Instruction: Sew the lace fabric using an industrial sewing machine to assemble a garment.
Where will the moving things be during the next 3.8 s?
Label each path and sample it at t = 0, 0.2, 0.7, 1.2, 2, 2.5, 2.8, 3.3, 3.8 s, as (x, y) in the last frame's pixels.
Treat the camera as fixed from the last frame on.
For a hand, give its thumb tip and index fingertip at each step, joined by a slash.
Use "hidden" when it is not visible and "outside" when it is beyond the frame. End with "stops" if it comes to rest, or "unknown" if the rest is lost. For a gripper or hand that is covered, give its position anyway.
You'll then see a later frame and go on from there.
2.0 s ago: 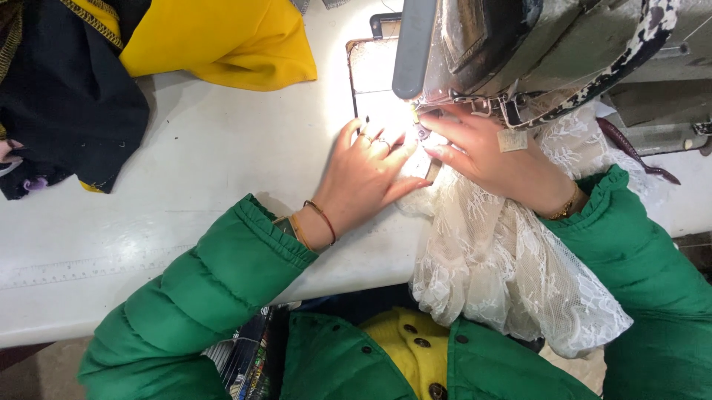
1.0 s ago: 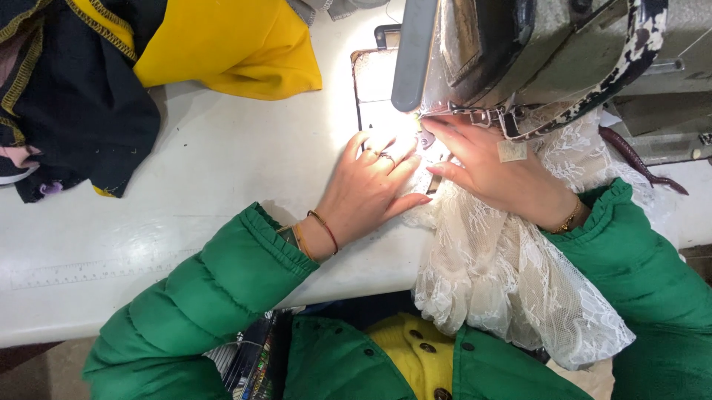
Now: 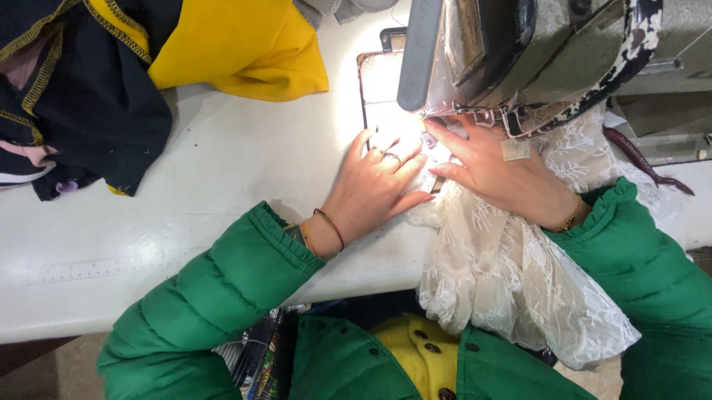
white lace garment: (510, 253) (511, 254) (507, 252) (508, 252) (508, 252) (506, 252) (507, 252) (508, 252) (523, 240)
left hand: (433, 195)/(426, 157) (433, 194)/(426, 156) (432, 194)/(426, 154) (431, 191)/(424, 154) (430, 190)/(424, 155) (429, 188)/(424, 154) (430, 188)/(425, 152) (430, 188)/(425, 152) (442, 219)/(431, 152)
right hand: (433, 168)/(424, 121) (432, 172)/(424, 122) (432, 172)/(419, 119) (432, 170)/(417, 119) (429, 169)/(414, 117) (426, 168)/(410, 116) (427, 166)/(410, 116) (430, 167)/(412, 115) (543, 230)/(540, 167)

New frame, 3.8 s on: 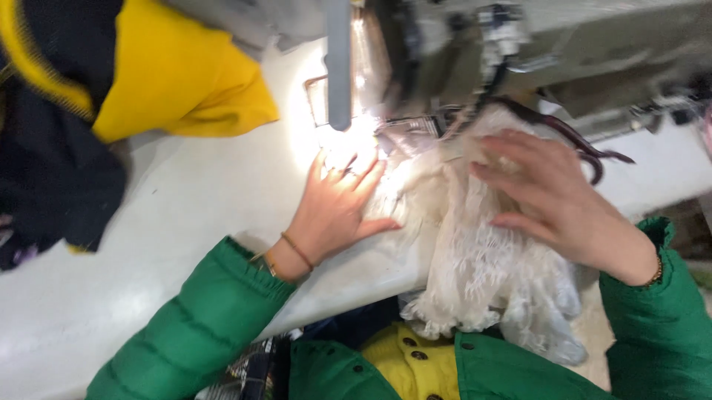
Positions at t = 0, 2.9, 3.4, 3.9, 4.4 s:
white lace garment: (481, 233) (465, 221) (466, 222) (468, 224) (445, 230)
left hand: (403, 225)/(383, 163) (400, 220)/(382, 168) (400, 221)/(382, 169) (401, 221)/(385, 170) (407, 229)/(381, 181)

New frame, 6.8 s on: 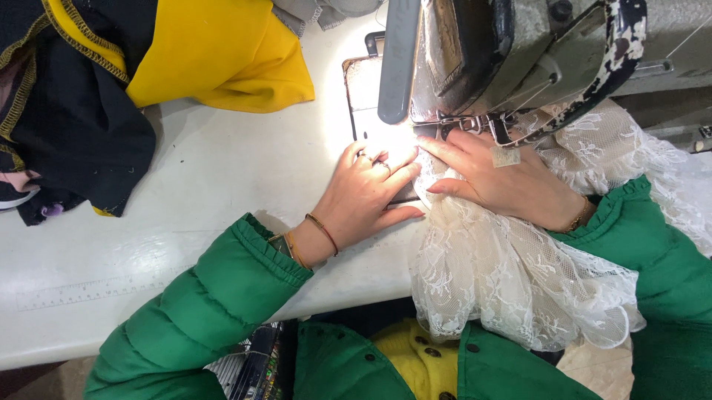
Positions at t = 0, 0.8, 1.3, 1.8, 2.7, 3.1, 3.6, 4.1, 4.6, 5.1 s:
white lace garment: (518, 247) (518, 245) (520, 245) (519, 245) (521, 244) (522, 245) (522, 243) (546, 252) (552, 227) (546, 225)
left hand: (423, 213)/(419, 167) (427, 212)/(424, 171) (427, 209)/(423, 172) (426, 213)/(424, 167) (427, 211)/(427, 172) (426, 210)/(429, 170) (426, 211)/(428, 167) (429, 216)/(435, 176) (433, 212)/(430, 181) (419, 184)/(418, 176)
right hand: (431, 195)/(424, 142) (429, 191)/(417, 144) (428, 190)/(429, 156) (432, 187)/(419, 141) (433, 185)/(418, 142) (433, 184)/(418, 142) (435, 184)/(421, 140) (512, 182)/(532, 166) outside outside

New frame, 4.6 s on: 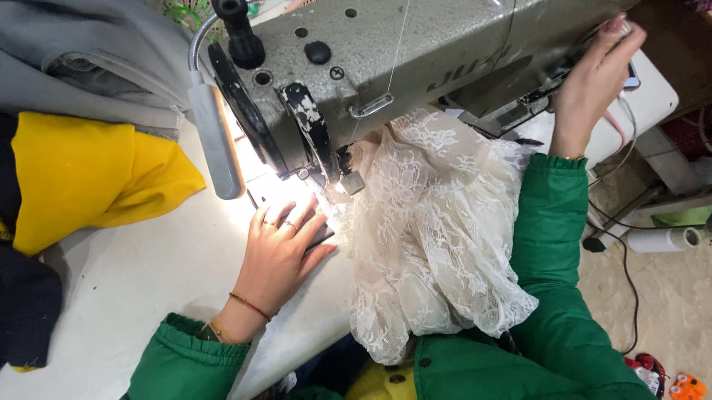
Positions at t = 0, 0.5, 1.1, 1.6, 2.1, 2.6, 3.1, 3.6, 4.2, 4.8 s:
white lace garment: (434, 222) (424, 224) (396, 266) (401, 259) (400, 258) stops
left hand: (337, 248)/(324, 222) (317, 228)/(311, 222) (340, 267)/(316, 241) (339, 274)/(320, 236) (337, 272)/(317, 224) (333, 268)/(315, 219) (329, 262)/(311, 226) (328, 261)/(311, 222) (329, 260)/(313, 218) (329, 261)/(314, 214)
right hand: (619, 24)/(614, 29) (580, 46)/(569, 65) (360, 257)/(330, 235) (350, 246)/(329, 214) (340, 246)/(316, 202) (330, 241)/(311, 196) (326, 238)/(307, 197) (327, 235)/(310, 195) (331, 230)/(307, 192) (335, 228)/(312, 194)

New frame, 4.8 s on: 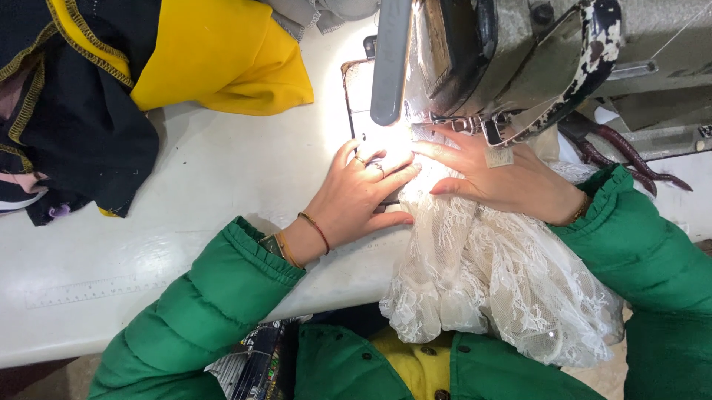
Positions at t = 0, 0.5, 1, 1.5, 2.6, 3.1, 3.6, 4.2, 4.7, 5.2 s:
white lace garment: (497, 244) (497, 246) (497, 245) (498, 243) (521, 259) (519, 257) (501, 248) (421, 252) (377, 258) (498, 265)
left hand: (416, 223)/(417, 170) (416, 225)/(417, 171) (415, 222)/(415, 171) (415, 222)/(415, 167) (413, 220)/(425, 165) (413, 221)/(422, 166) (410, 217)/(417, 171) (381, 171)/(365, 167) (367, 169)/(360, 175) (386, 191)/(396, 183)
right hand: (437, 193)/(418, 148) (434, 192)/(416, 147) (434, 190)/(417, 144) (434, 188)/(417, 143) outside outside (613, 274)/(611, 244) (460, 342)/(483, 293) (407, 327)/(397, 298) (521, 325)/(510, 305)

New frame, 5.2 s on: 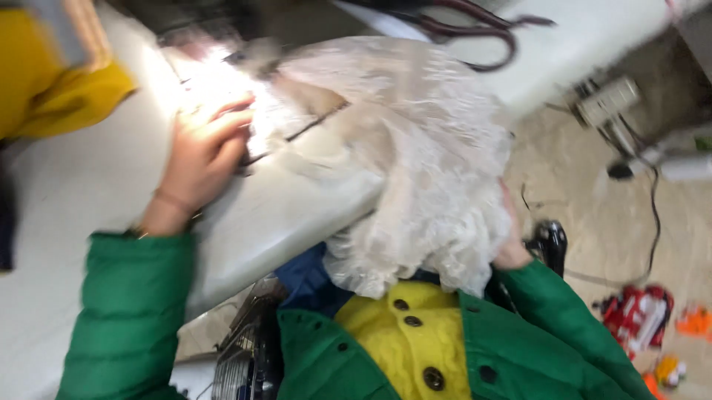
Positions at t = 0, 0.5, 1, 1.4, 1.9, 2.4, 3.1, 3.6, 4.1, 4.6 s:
white lace garment: (400, 167) (411, 146) (373, 167) (349, 161) (349, 163) (347, 153) (338, 148) stops
left hand: (248, 135)/(254, 123) (277, 124)/(283, 114) (281, 117)/(278, 111) (272, 125)/(267, 130) (281, 143)/(280, 146) (275, 141)/(275, 139) (269, 135)/(274, 136) (278, 135)/(282, 128) (275, 133)/(282, 122) (272, 132)/(278, 120)
right hand: (457, 217)/(446, 203) (360, 247)/(342, 195) (354, 98)/(329, 117) (331, 144)/(327, 168) (280, 147)/(268, 120) (282, 121)/(284, 98) (282, 127)/(266, 95) (278, 128)/(267, 96) (266, 124)/(254, 89) (267, 119)/(248, 82)

